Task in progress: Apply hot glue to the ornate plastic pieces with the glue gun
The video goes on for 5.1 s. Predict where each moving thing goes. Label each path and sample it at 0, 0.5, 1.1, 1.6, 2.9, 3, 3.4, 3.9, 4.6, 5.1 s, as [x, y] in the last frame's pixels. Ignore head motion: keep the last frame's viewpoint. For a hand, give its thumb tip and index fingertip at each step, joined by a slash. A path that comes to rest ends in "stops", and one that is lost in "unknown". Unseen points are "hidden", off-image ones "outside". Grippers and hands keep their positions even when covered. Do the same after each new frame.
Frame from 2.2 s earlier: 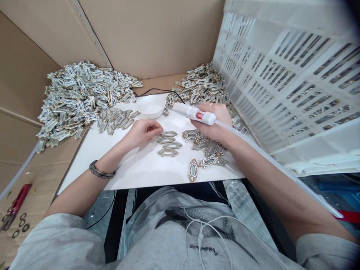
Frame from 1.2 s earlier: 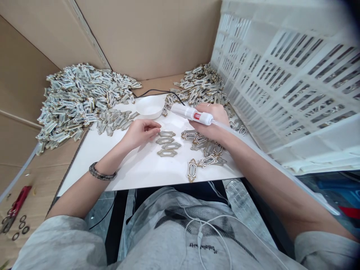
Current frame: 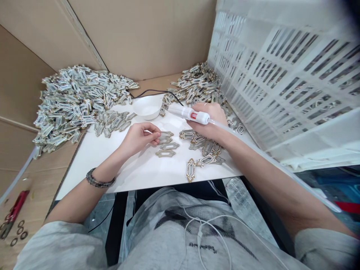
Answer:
ornate plastic piece: [165, 153] [165, 153] [165, 153] [165, 153] [165, 153] [165, 153] [165, 153] [165, 153] [166, 154] [157, 132]
left hand: [164, 135]/[160, 135] [162, 135]/[159, 136] [165, 140]/[164, 142] [150, 137]/[151, 136] [145, 134]/[144, 136] [150, 138]/[149, 139] [163, 151]/[164, 152] [167, 155]/[164, 154] [165, 157]/[160, 154] [162, 137]/[156, 138]

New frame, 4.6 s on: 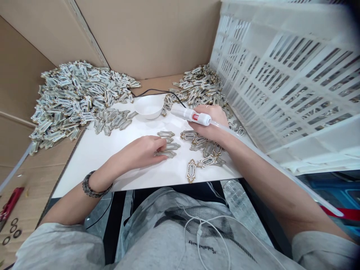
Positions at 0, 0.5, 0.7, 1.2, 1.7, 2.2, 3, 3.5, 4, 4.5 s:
white hot glue gun: [192, 116] [194, 115] [195, 115] [191, 123] [190, 125] [192, 125] [190, 125] [194, 118] [194, 122] [192, 126]
ornate plastic piece: [168, 154] [159, 132] [157, 126] [155, 127] [157, 128] [157, 127] [163, 133] [161, 132] [155, 126] [157, 128]
left hand: [166, 157]/[161, 154] [164, 137]/[157, 138] [163, 132]/[158, 131] [163, 129]/[155, 132] [166, 131]/[156, 133] [166, 131]/[157, 133] [169, 137]/[162, 139] [163, 134]/[159, 133] [159, 127]/[155, 125] [161, 127]/[157, 124]
right hand: [191, 121]/[196, 125] [189, 121]/[198, 125] [188, 121]/[199, 124] [186, 130]/[196, 130] [189, 131]/[195, 131] [189, 131]/[196, 131] [188, 129]/[193, 130] [190, 123]/[198, 125] [186, 126]/[197, 129] [187, 130]/[193, 133]

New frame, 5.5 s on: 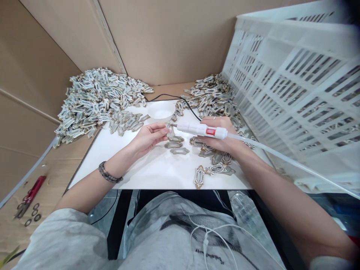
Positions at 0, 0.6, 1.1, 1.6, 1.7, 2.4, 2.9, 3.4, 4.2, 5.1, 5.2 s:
ornate plastic piece: [170, 131] [136, 125] [128, 119] hidden hidden hidden hidden hidden hidden hidden hidden
ornate plastic piece: [173, 145] [173, 145] [173, 145] [173, 145] [173, 145] [169, 137] [166, 126] [164, 131] [170, 131] stops
left hand: [172, 131]/[168, 129] [140, 129]/[136, 129] [126, 116]/[125, 118] [175, 145]/[174, 145] [173, 146]/[172, 146] [168, 141]/[169, 140] [169, 127]/[164, 129] [169, 127]/[164, 130] [177, 134]/[167, 132] stops

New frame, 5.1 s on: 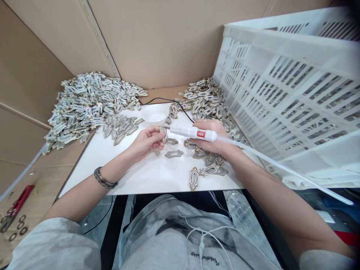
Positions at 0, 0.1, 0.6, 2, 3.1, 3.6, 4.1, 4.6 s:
ornate plastic piece: [163, 134] [163, 134] [162, 133] [165, 136] [166, 136] [166, 136] [167, 136] [119, 117]
left hand: [169, 135]/[163, 135] [168, 135]/[162, 135] [167, 134]/[161, 135] [167, 132]/[163, 136] [168, 134]/[164, 137] [166, 133]/[164, 137] [168, 136]/[164, 139] [117, 116]/[117, 118]

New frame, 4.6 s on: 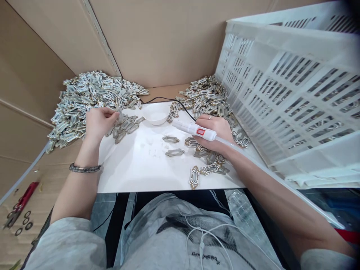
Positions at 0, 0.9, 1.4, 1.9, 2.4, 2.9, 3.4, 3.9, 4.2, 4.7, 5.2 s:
ornate plastic piece: [171, 140] [171, 140] [171, 140] [167, 139] [161, 131] [163, 132] [164, 134] [164, 133] [162, 133] [161, 130] [159, 131]
left hand: [118, 115]/[118, 117] [145, 122]/[147, 121] [167, 142]/[170, 141] [165, 141]/[170, 140] [167, 136]/[164, 133] [168, 136]/[163, 134] [169, 137]/[165, 133] [168, 136]/[165, 133] [164, 132]/[163, 133] stops

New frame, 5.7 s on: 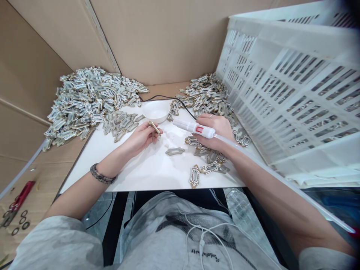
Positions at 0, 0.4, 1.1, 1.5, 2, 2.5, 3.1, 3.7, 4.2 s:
left hand: [156, 129]/[158, 126] [159, 136]/[159, 127] [162, 134]/[161, 127] [164, 132]/[160, 129] [167, 129]/[160, 129] [166, 127]/[160, 128] [158, 127]/[155, 127] [160, 125]/[156, 127] [160, 124]/[157, 126]

